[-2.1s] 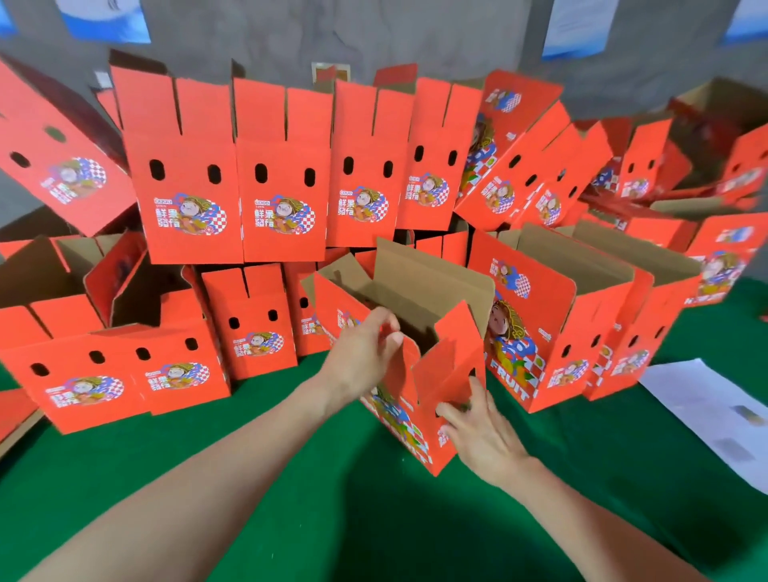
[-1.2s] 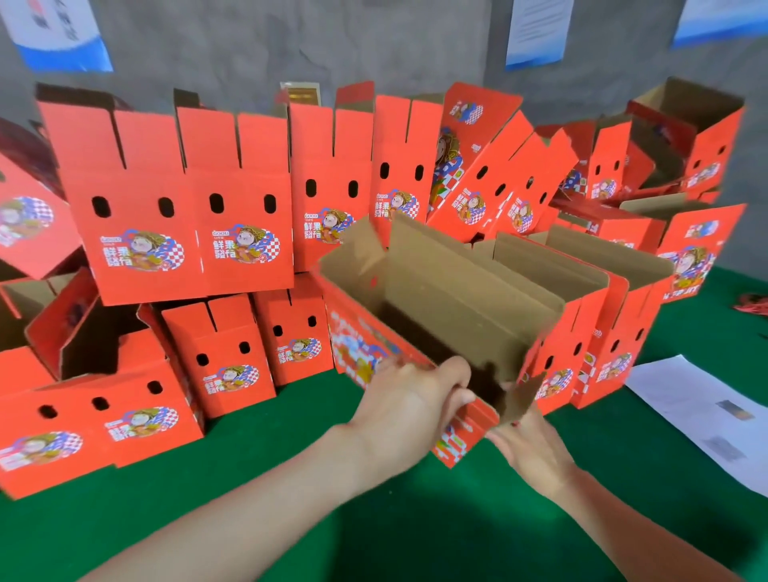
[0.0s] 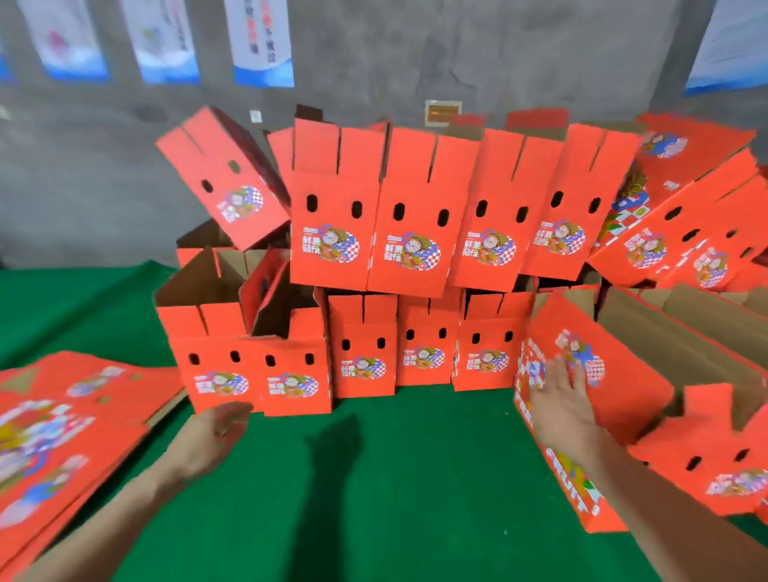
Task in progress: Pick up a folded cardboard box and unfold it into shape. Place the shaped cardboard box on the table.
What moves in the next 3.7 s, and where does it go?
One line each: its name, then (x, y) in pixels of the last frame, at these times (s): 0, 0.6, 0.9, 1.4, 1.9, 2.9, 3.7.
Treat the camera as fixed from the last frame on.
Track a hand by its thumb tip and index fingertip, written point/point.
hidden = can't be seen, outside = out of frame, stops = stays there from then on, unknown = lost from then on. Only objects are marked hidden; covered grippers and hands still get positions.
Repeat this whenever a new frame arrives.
red cardboard fruit box: (624, 414) hidden hidden hidden hidden (567, 363) (567, 363)
red cardboard fruit box: (60, 432) outside outside outside outside (111, 356) outside
left hand: (234, 430)/(245, 415) outside (9, 567)/(43, 521) outside/(3, 531) outside (277, 362)/(170, 270) outside
right hand: (546, 411)/(536, 378) (144, 477)/(139, 438) (78, 523)/(92, 477) outside/(36, 525) (10, 468)/outside (274, 398)/(260, 392) (194, 328)/(195, 281)

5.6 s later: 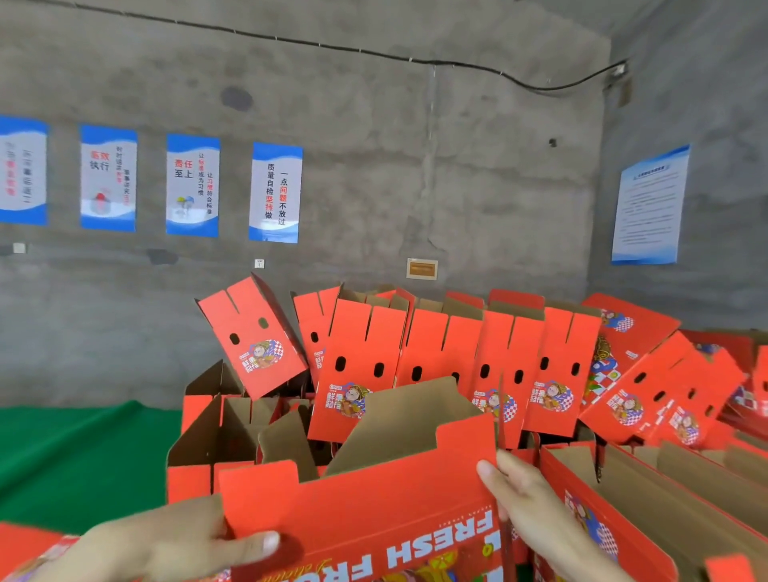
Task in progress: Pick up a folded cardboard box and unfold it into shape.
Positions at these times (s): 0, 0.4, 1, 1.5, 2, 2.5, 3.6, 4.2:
red cardboard fruit box: (372, 504) (377, 531) (384, 573) (380, 575) (382, 569) outside outside outside

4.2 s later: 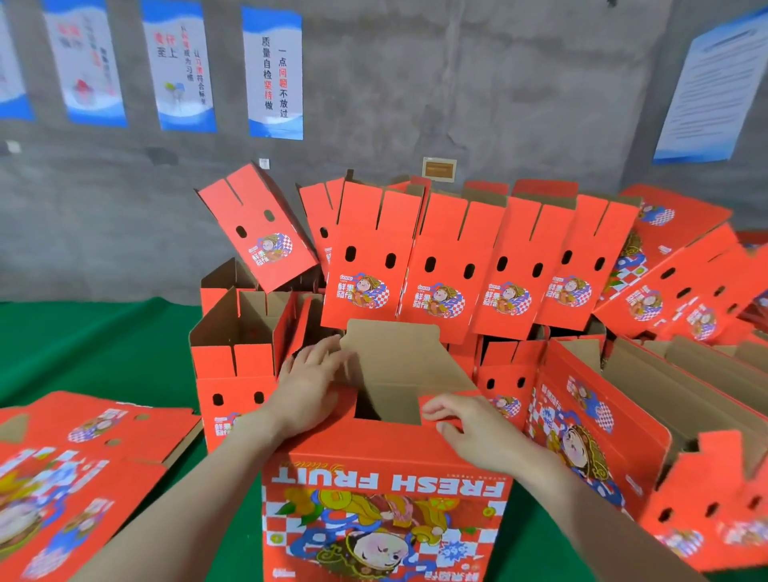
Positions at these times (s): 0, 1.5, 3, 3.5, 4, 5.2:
red cardboard fruit box: (384, 474) (385, 500) (384, 512) (399, 505) (417, 497) (499, 476)
left hand: (339, 390)/(354, 347) (360, 429)/(354, 376) (284, 393)/(299, 428) unknown
right hand: (441, 419)/(419, 406) (421, 426)/(411, 383) (483, 457)/(480, 482) unknown

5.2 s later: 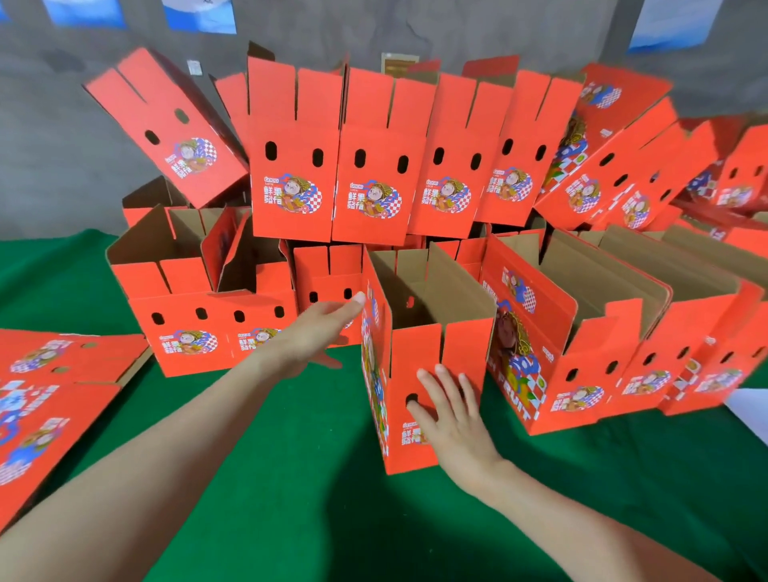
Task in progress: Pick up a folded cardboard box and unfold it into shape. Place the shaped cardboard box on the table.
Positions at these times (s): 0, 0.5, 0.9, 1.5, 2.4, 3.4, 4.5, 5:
red cardboard fruit box: (422, 354) (423, 360) (496, 341) (503, 335) (476, 324) stops
red cardboard fruit box: (54, 402) (54, 402) (54, 402) (54, 402) outside outside outside outside
left hand: (362, 293)/(357, 303) (404, 331)/(394, 332) (465, 331)/(471, 327) (431, 310)/(451, 323) (2, 436)/outside outside outside (260, 257)/(211, 190)
right hand: (450, 450)/(420, 410) (427, 368)/(423, 351) (508, 342)/(499, 328) (468, 326)/(458, 279) (219, 344)/(212, 308) (48, 538)/(9, 487) (242, 288)/(225, 285) (267, 327)/(227, 297)

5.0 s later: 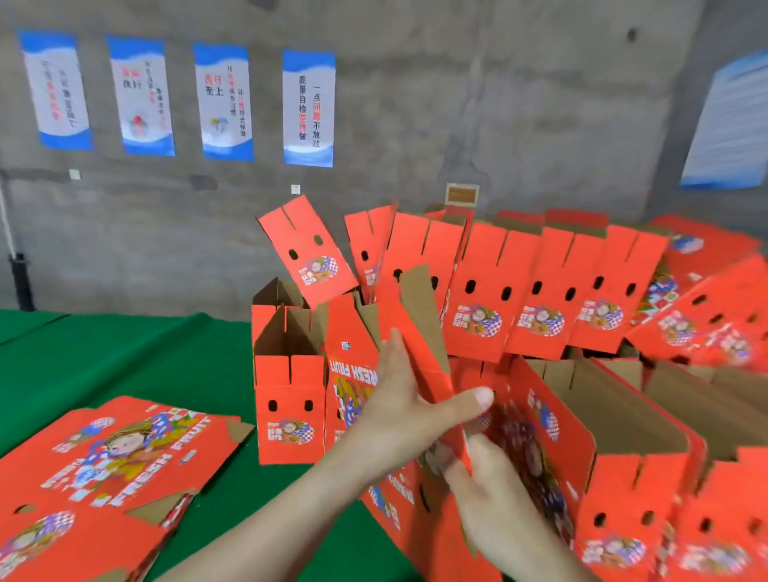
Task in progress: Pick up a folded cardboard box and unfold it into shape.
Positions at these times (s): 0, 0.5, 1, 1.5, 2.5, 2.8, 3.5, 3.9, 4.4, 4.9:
red cardboard fruit box: (402, 432) (332, 468) (346, 428) (369, 433) (378, 430) (383, 465) (385, 476) (384, 474) (382, 473) (381, 482)
left hand: (488, 396)/(402, 323) (307, 334)/(334, 306) (228, 309)/(246, 280) (274, 342)/(285, 329) (285, 348)/(265, 395) (302, 390)/(278, 430) (296, 426)/(289, 402) (296, 440)/(324, 368) (289, 427)/(315, 381) (312, 392)/(322, 378)
right hand: (441, 445)/(425, 417) (354, 332)/(357, 285) (421, 322)/(430, 315) (468, 338)/(462, 350) (479, 374)/(468, 396) (475, 397)/(497, 446) (465, 442)/(455, 428) (459, 436)/(444, 419) (463, 426)/(426, 375) (412, 426)/(416, 384)

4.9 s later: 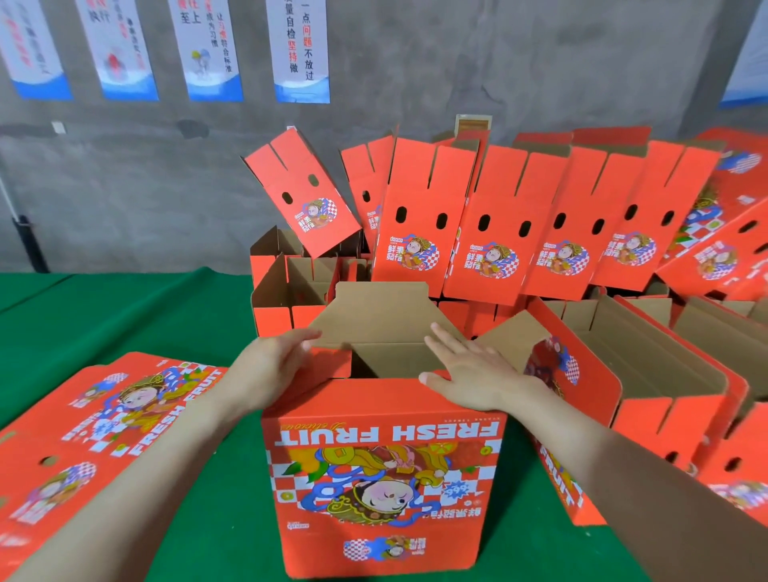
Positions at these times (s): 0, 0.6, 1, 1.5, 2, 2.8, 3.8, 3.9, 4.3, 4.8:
red cardboard fruit box: (384, 438) (380, 438) (386, 438) (384, 456) (386, 454) (386, 454) (384, 437) (381, 453) (416, 415) (493, 390)
left hand: (310, 344)/(321, 329) (330, 366)/(339, 312) (329, 361)/(335, 302) (355, 374)/(344, 350) (358, 378)/(351, 337) (317, 351)/(305, 338) (268, 385)/(275, 417) (252, 422)/(268, 428) (255, 441)/(269, 441) (336, 402)/(339, 395)
right hand: (419, 375)/(423, 332) (500, 330)/(485, 311) (467, 364)/(462, 380) (442, 362)/(436, 343) (431, 381)/(428, 344) (430, 370)/(430, 346) unknown

